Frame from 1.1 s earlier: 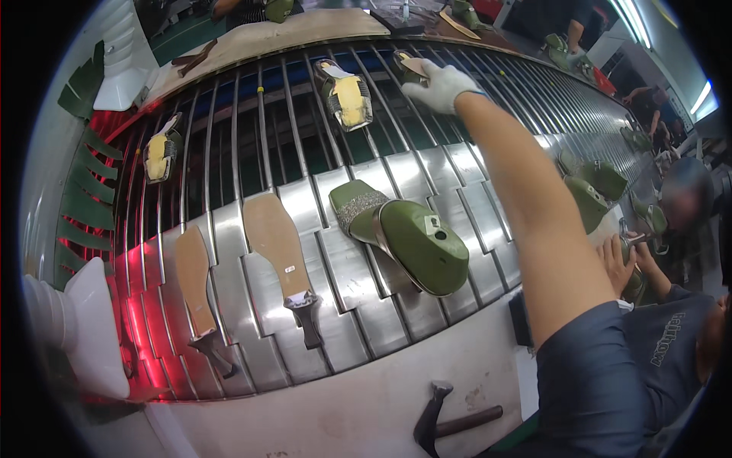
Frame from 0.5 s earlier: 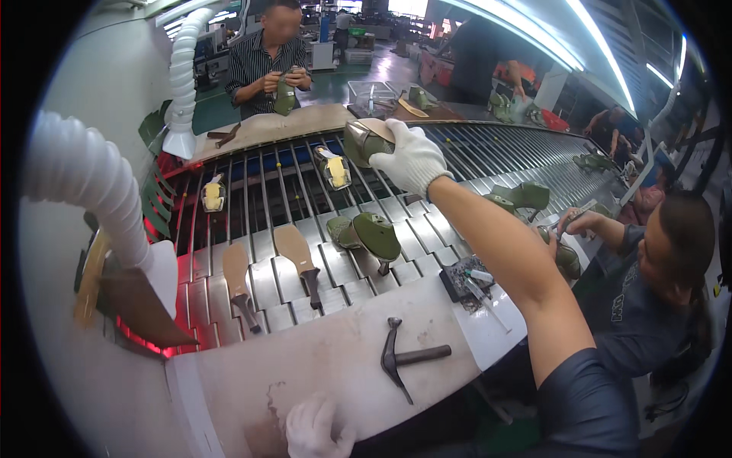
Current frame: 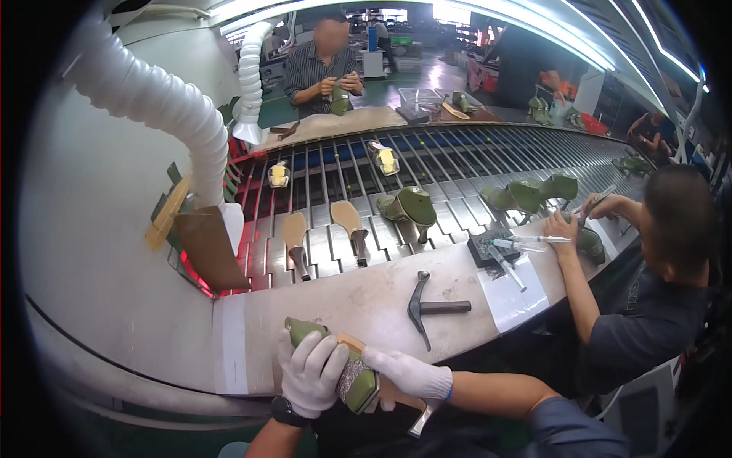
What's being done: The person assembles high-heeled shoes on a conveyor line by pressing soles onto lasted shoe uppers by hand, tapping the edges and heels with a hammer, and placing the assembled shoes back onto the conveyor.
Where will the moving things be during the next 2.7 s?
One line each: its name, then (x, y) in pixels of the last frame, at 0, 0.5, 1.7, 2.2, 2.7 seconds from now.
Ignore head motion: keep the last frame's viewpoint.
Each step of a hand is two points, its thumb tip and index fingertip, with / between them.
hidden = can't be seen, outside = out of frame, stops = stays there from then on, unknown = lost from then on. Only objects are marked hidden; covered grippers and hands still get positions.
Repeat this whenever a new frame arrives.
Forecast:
green lasted shoe upper with yellow glued bottom: (335, 366) (285, 345) (291, 348) (301, 329) (334, 334)
tan sole with high heel: (383, 380) (409, 298) (370, 298) (428, 384) (375, 382)
left hand: (341, 361)/(340, 345) (278, 349)/(274, 322) (271, 349)/(285, 320) (312, 339)/(306, 299) (339, 340)/(326, 289)
right hand: (361, 351)/(352, 379) (404, 284)/(396, 287) (371, 323)/(377, 320) (430, 391)/(419, 391) (371, 401)/(362, 403)

